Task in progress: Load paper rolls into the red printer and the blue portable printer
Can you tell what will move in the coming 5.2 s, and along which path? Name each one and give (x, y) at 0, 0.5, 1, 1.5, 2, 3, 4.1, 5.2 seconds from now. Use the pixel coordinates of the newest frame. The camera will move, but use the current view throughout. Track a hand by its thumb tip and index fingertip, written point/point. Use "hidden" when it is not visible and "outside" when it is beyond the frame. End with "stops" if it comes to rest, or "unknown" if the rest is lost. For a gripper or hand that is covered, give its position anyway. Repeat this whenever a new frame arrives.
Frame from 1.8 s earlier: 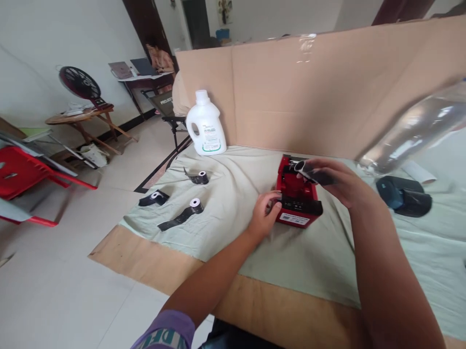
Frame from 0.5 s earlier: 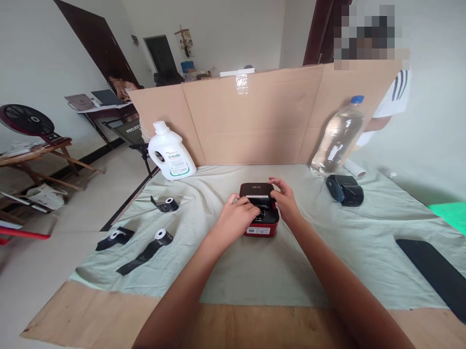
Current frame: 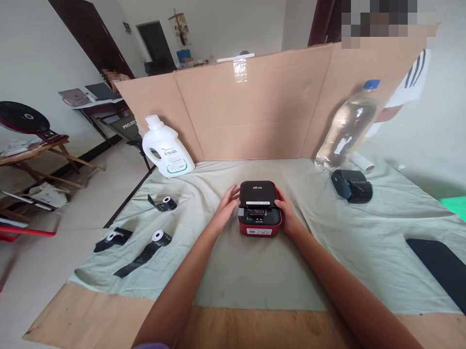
red printer with black lid: (259, 208) (259, 208) (259, 209) (260, 208) (259, 208) (259, 206) (175, 181) (176, 182)
black paper roll: (167, 204) (167, 204) (167, 204) (167, 204) (169, 202) (148, 221) stops
left hand: (238, 201)/(237, 183) (242, 204)/(242, 186) (242, 204)/(243, 186) (240, 203)/(241, 186) (168, 205)/(172, 194) (210, 204)/(210, 195) (162, 176)/(168, 175) (269, 280)/(279, 253)
right hand: (274, 199)/(269, 185) (274, 199)/(271, 185) (274, 201)/(271, 185) (274, 201)/(271, 185) (277, 199)/(272, 185) (278, 205)/(274, 192) (173, 193)/(183, 170) (331, 184)/(353, 176)

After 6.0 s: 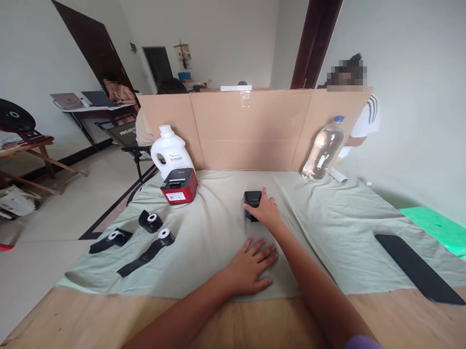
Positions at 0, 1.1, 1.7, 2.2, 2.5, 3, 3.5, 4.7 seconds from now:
black paper roll: hidden hidden hidden hidden (256, 197) (256, 196) (243, 193) (192, 231)
left hand: (274, 284)/(280, 255) (243, 202)/(245, 201) (244, 202)/(245, 202) (248, 199)/(246, 191) (248, 185)/(245, 194) (255, 201)/(257, 198) (243, 194)/(242, 188) (158, 217)/(151, 214)
right hand: (246, 204)/(265, 189) (266, 208)/(262, 198) stops

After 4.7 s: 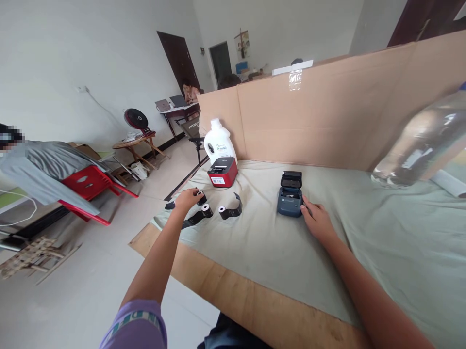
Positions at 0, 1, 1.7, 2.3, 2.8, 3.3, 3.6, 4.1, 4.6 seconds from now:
blue portable printer: (290, 197) (290, 196) (290, 197) (291, 199) (290, 202) (289, 202) (287, 201) (379, 202) (418, 207)
black paper roll: (199, 197) (292, 195) (290, 197) (290, 201) (290, 223) (286, 220) (283, 220) (379, 234) (422, 240)
left hand: (203, 195)/(199, 192) (290, 209)/(279, 192) (286, 210)/(279, 199) (288, 222)/(288, 222) (287, 222)/(289, 222) (283, 217)/(285, 208) (285, 192)/(283, 192) (391, 210)/(359, 183) (448, 229)/(398, 191)
right hand: (303, 206)/(302, 197) (303, 191)/(301, 187) (298, 194)/(293, 191) (297, 186)/(296, 179) (294, 194)/(292, 185) (293, 194)/(297, 187) (295, 190)/(296, 186) (406, 186)/(395, 181) (448, 194)/(424, 193)

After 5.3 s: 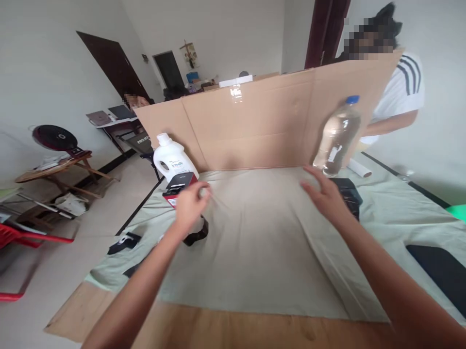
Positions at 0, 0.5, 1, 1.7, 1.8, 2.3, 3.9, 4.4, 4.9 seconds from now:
red printer with black lid: (178, 187) (182, 189) (216, 176) (249, 207) (249, 207) (249, 208) (249, 208) (248, 207) (247, 198)
black paper roll: hidden hidden hidden hidden hidden hidden (247, 204) (248, 200) (167, 200)
left hand: (210, 189)/(209, 185) (168, 193)/(171, 193) unknown
right hand: (300, 182)/(299, 167) (175, 205)/(192, 182) (215, 198)/(231, 166) (249, 224)/(266, 198) (249, 225)/(266, 198) (250, 225)/(266, 199) (253, 193)/(246, 195) (250, 206)/(248, 206) (171, 197)/(172, 192)

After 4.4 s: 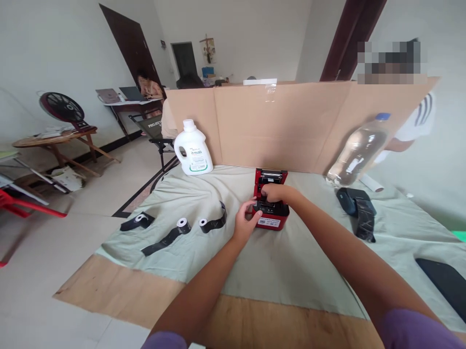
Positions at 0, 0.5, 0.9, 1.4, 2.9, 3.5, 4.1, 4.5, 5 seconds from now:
red printer with black lid: (271, 204) (271, 195) (268, 198) (271, 201) (270, 203) (269, 205) (269, 204) (260, 200) (209, 174)
black paper roll: (268, 198) (188, 185) (181, 201) stops
black paper roll: (207, 225) (207, 225) (207, 225) (211, 209) (268, 210) (269, 215) (269, 215) (260, 211) (205, 178)
left hand: (260, 212)/(257, 205) (262, 212)/(258, 204) (262, 213)/(257, 202) (260, 213)/(256, 204) (258, 219)/(267, 216) (261, 217)/(257, 200) (259, 219)/(258, 199) (251, 215)/(250, 199) (201, 185)/(199, 172)
right hand: (270, 203)/(268, 203) (194, 184)/(194, 179) (185, 197)/(189, 191) (212, 209)/(211, 204) (291, 179)/(283, 180) (285, 201)/(285, 187) (288, 201)/(283, 193) (264, 217)/(266, 194) (211, 186)/(217, 166)

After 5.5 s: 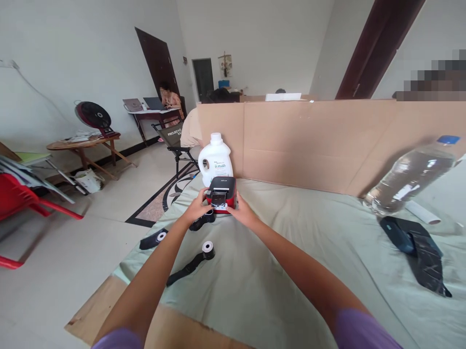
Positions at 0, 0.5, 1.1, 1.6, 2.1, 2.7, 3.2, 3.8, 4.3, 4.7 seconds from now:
blue portable printer: (404, 236) (404, 236) (408, 236) (330, 228) (301, 228) (304, 234) stops
black paper roll: (208, 217) (209, 218) (196, 229) stops
black paper roll: (429, 265) (429, 265) (419, 273) hidden hidden (314, 260) (306, 261) (301, 259) stops
left hand: (214, 206)/(209, 191) (211, 221)/(208, 219) (195, 229)/(193, 221) (306, 279)/(305, 256) (324, 302)/(319, 261) (317, 289)/(318, 272) (308, 276)/(307, 274) (285, 233)/(290, 226) (285, 234)/(288, 231) (288, 232)/(292, 225)
right hand: (227, 210)/(235, 189) (376, 260)/(378, 248) (396, 236)/(422, 231) (326, 235)/(340, 214) (292, 232)/(316, 213) (321, 230)/(325, 221) (320, 235)/(316, 222) (316, 236)/(311, 224) stops

